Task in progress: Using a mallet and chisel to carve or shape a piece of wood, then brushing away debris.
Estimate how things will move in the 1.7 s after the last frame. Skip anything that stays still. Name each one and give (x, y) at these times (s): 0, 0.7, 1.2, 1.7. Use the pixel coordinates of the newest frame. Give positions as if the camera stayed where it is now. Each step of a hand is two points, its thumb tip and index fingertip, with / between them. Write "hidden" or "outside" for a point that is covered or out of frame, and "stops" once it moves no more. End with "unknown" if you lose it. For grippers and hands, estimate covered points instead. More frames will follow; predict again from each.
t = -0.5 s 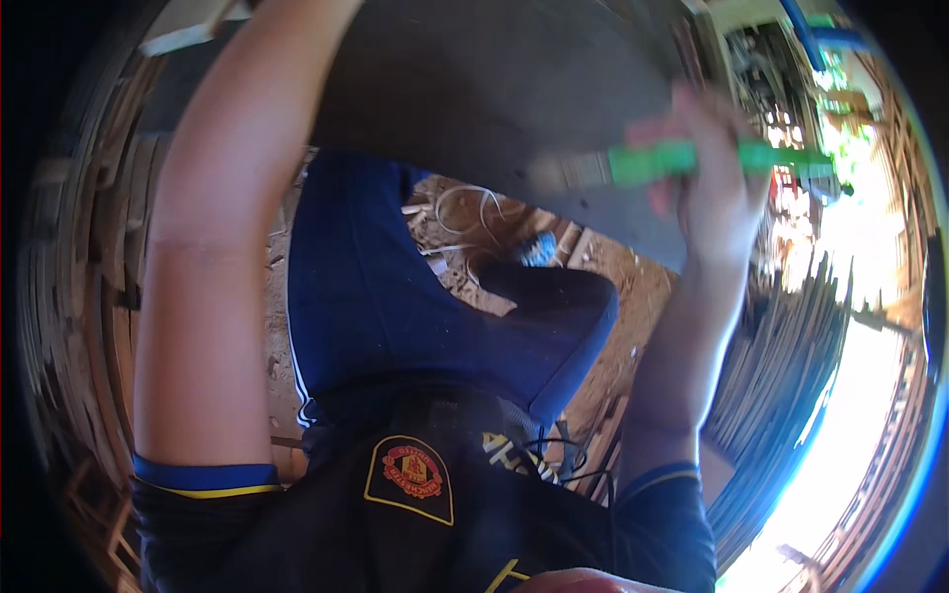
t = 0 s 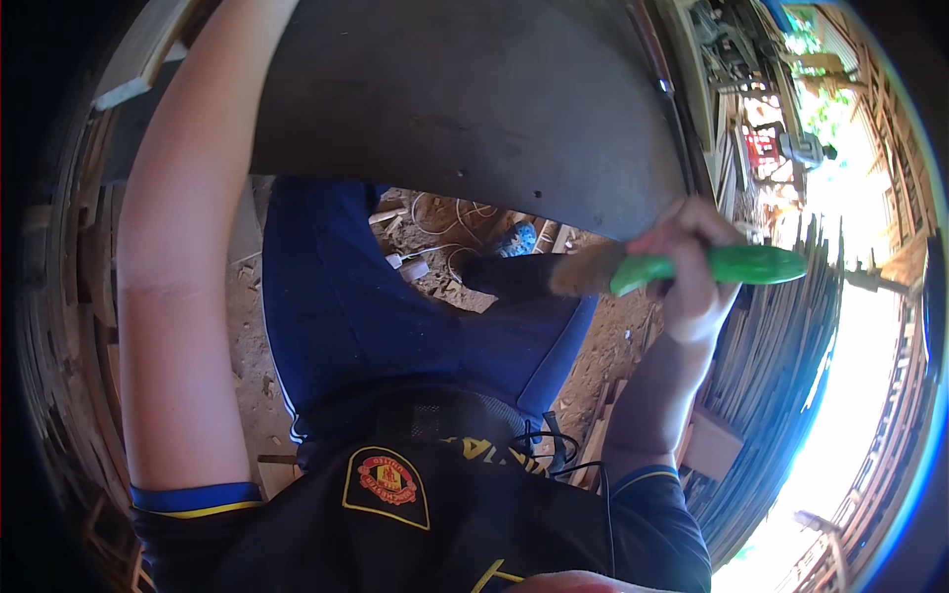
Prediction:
green-handled paintbrush: (670, 267) (675, 129) (603, 20) (572, 14)
yellowish wooden block: hidden outside (541, 64) (679, 79)
right hand: (659, 200)/(654, 233) (714, 151)/(699, 139) (600, 164)/(660, 128) (705, 105)/(680, 101)

